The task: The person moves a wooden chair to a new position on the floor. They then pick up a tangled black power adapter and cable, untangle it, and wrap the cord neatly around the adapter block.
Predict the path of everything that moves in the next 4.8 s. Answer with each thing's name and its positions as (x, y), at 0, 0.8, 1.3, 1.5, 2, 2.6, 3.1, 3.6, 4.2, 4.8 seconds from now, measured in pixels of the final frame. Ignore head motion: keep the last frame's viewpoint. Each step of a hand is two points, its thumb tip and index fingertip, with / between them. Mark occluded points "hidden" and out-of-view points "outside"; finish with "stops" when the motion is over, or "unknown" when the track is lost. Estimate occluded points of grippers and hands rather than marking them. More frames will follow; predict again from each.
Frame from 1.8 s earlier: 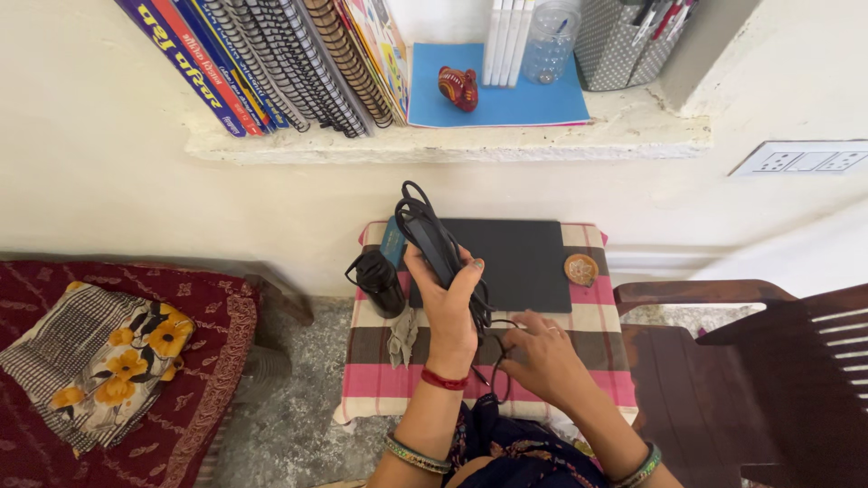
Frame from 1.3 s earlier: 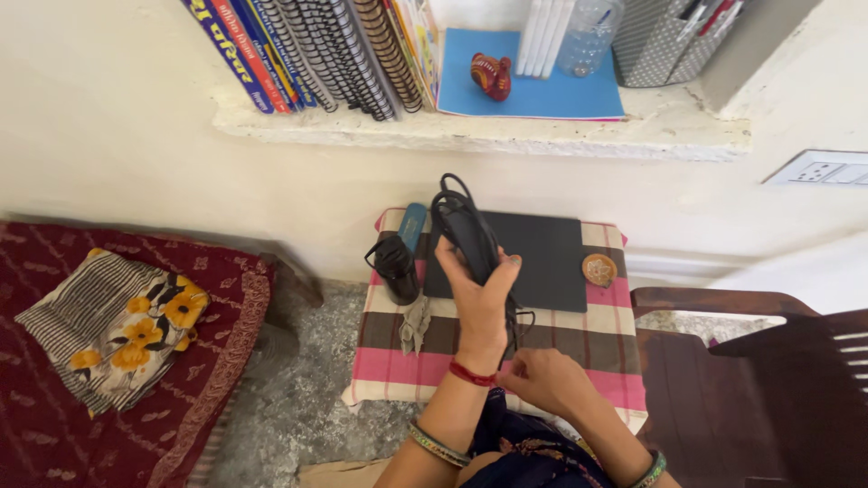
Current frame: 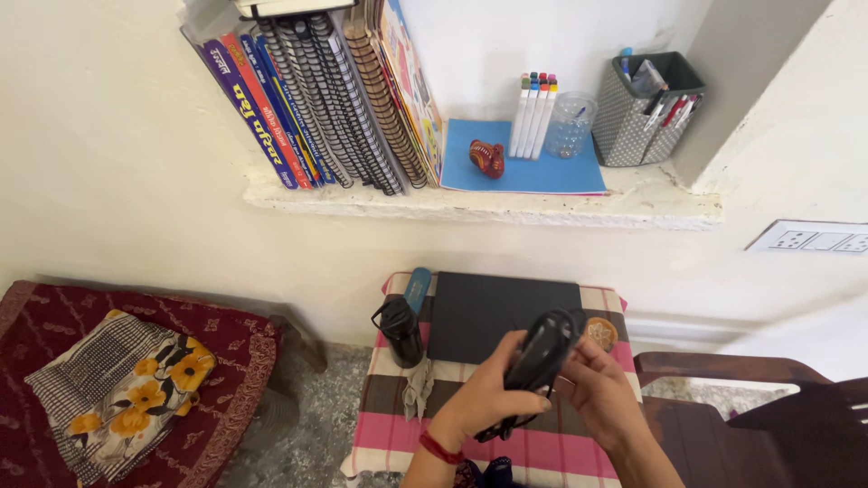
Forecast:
black power adapter with cable: (537, 361) (529, 345) (539, 355) (546, 358) (518, 351) (519, 362) (496, 328) (494, 315) (483, 301) (481, 304)
left hand: (542, 406)/(541, 341) (544, 368)/(536, 325) (552, 383)/(548, 342) (552, 394)/(553, 342) (518, 403)/(515, 320) (505, 412)/(506, 330) (520, 368)/(475, 309) (530, 337)/(495, 308) (490, 299)/(480, 295) (484, 301)/(483, 300)
right hand: (564, 358)/(555, 334) (557, 355)/(551, 332) (556, 373)/(551, 342) (560, 369)/(556, 337) (565, 357)/(571, 364) (562, 327)/(558, 318) (562, 336)/(553, 325) (543, 352)/(537, 331) (514, 364)/(516, 326) (522, 392)/(540, 342)

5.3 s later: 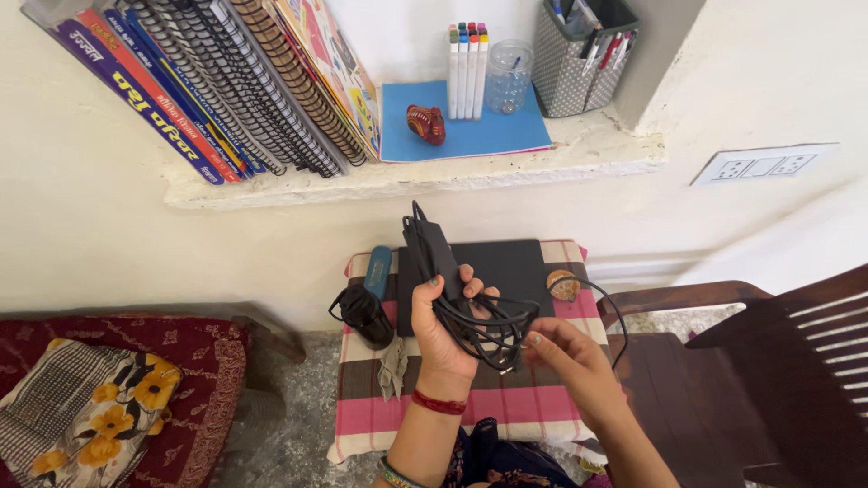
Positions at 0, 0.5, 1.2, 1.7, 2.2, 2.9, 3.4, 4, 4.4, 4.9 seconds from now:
black power adapter with cable: (446, 279) (441, 274) (463, 313) (451, 303) (453, 298) (495, 332) (495, 312) (476, 320) (481, 313) (486, 328)
left hand: (437, 278)/(451, 269) (423, 278)/(453, 243) (448, 316)/(472, 310) (430, 311)/(476, 300) (423, 295)/(474, 281) (464, 348)/(516, 316) (484, 317)/(508, 292) (485, 314)/(508, 308) (477, 321)/(500, 312) (481, 347)/(507, 320)
right hand: (538, 338)/(527, 333) (532, 327)/(517, 326) (532, 322)/(532, 299) (488, 358)/(482, 335) (539, 340)/(515, 326) (570, 288)/(573, 268) (516, 291)/(566, 246) (493, 319)/(500, 270) (564, 302)/(568, 281) (656, 280)/(636, 289)

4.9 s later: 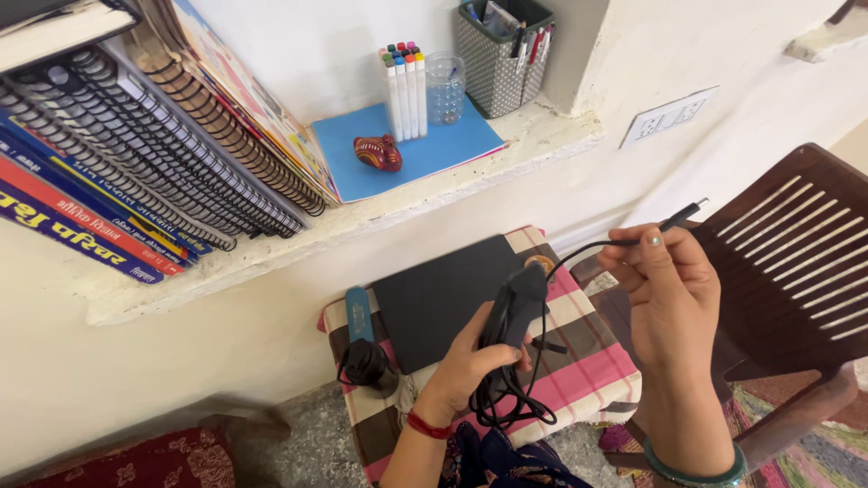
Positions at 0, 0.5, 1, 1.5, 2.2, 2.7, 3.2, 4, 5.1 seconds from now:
black power adapter with cable: (511, 329) (518, 333) (490, 311) (478, 313) (478, 309) (476, 313) (486, 314) (487, 316) (506, 309)
left hand: (511, 350)/(521, 315) (526, 362)/(513, 324) (505, 329)/(488, 299) (478, 339)/(490, 289) (482, 322)/(491, 292) (473, 326)/(490, 286) (482, 326)/(497, 305) (482, 327)/(506, 303) (530, 322)/(537, 304)
right hand: (655, 235)/(640, 248) (624, 253)/(603, 254) (570, 312)/(552, 318) (520, 349)/(520, 343) (521, 336)/(513, 333) (549, 308)/(530, 300) (526, 310)/(517, 302) (547, 305)/(540, 295) (517, 373)/(529, 285)

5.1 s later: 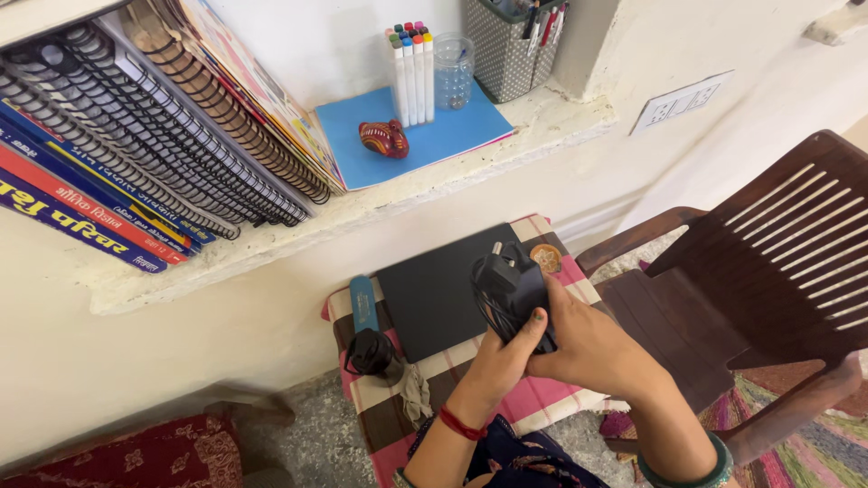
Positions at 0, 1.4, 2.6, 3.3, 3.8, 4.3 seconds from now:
black power adapter with cable: (515, 298) (589, 289) (604, 288) (581, 281) (571, 278) (568, 286)
left hand: (540, 311)/(546, 293) (528, 325)/(528, 323) (497, 309)/(499, 306) (596, 331)/(595, 327) (580, 322)/(577, 311) (545, 314)/(522, 283)
right hand: (527, 362)/(538, 273) (600, 336)/(570, 292) (599, 332)/(580, 291) (568, 315)/(575, 268) (545, 324)/(566, 280) (547, 320)/(566, 278)

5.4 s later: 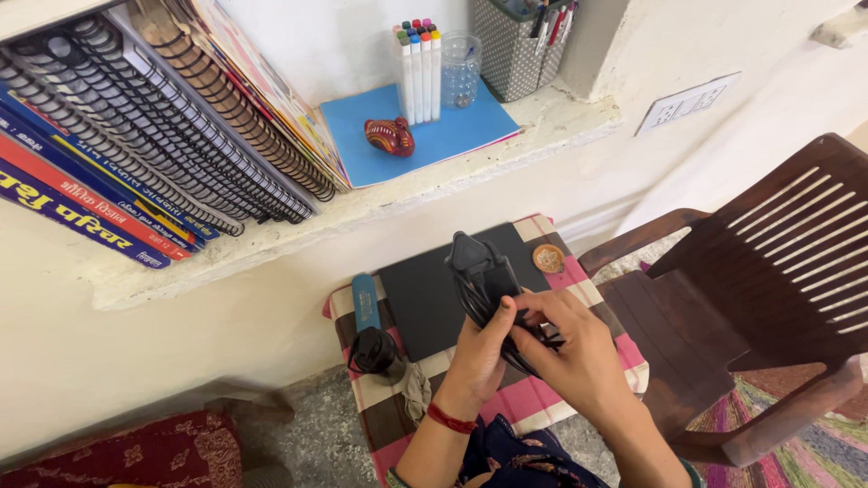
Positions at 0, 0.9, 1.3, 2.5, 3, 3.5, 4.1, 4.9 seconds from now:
black power adapter with cable: (494, 293) (496, 305) (494, 316) (459, 297) (478, 282) (510, 275) (515, 280) (571, 259)
left hand: (506, 300)/(518, 292) (516, 324)/(525, 296) (502, 343)/(509, 293) (489, 293)/(466, 259) (500, 282)/(479, 253) (531, 266)/(510, 254) (529, 270)/(509, 260) (552, 290)/(546, 269)
right hand: (516, 332)/(518, 301) (553, 321)/(556, 305) (536, 331)/(536, 317) (501, 332)/(498, 326) (517, 321)/(520, 317) (552, 312)/(555, 303) (576, 306)/(583, 256) (582, 305)/(568, 279)

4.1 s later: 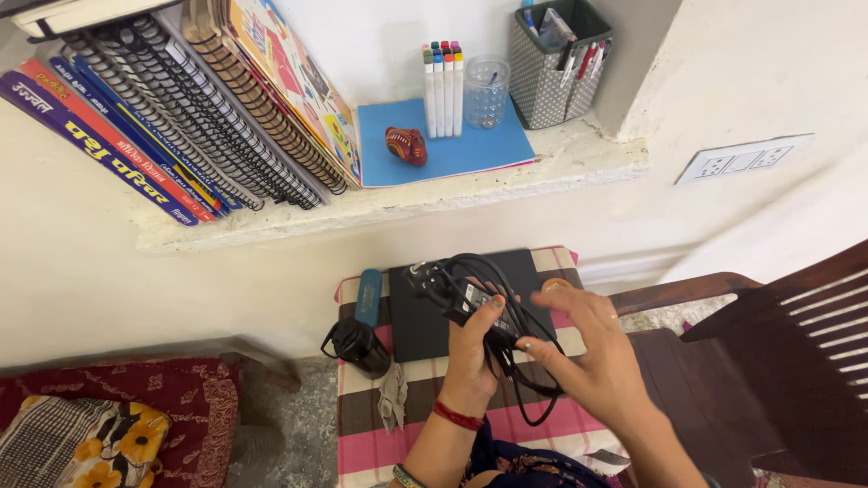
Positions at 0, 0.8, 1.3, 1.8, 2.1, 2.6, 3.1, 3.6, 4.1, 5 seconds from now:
black power adapter with cable: (483, 306) (549, 299) (543, 295) (536, 295) (527, 292) (560, 296) (564, 294) (533, 295) (527, 295) (588, 291)
left hand: (498, 299)/(483, 285) (520, 325)/(522, 303) (515, 325)/(517, 301) (521, 316)/(506, 309) (529, 325)/(520, 291) (507, 308)/(527, 303) (525, 321)/(516, 307) (539, 334)/(539, 326) (521, 328)/(517, 314) (517, 315)/(520, 301)
right hand: (529, 346)/(545, 298) (549, 348)/(546, 318) (539, 342)/(543, 306) (510, 370)/(563, 272) (512, 378)/(558, 270) (558, 357)/(569, 292) (549, 342)/(561, 301) (528, 334)/(549, 286) (536, 340)/(561, 280) (557, 331)/(579, 287)

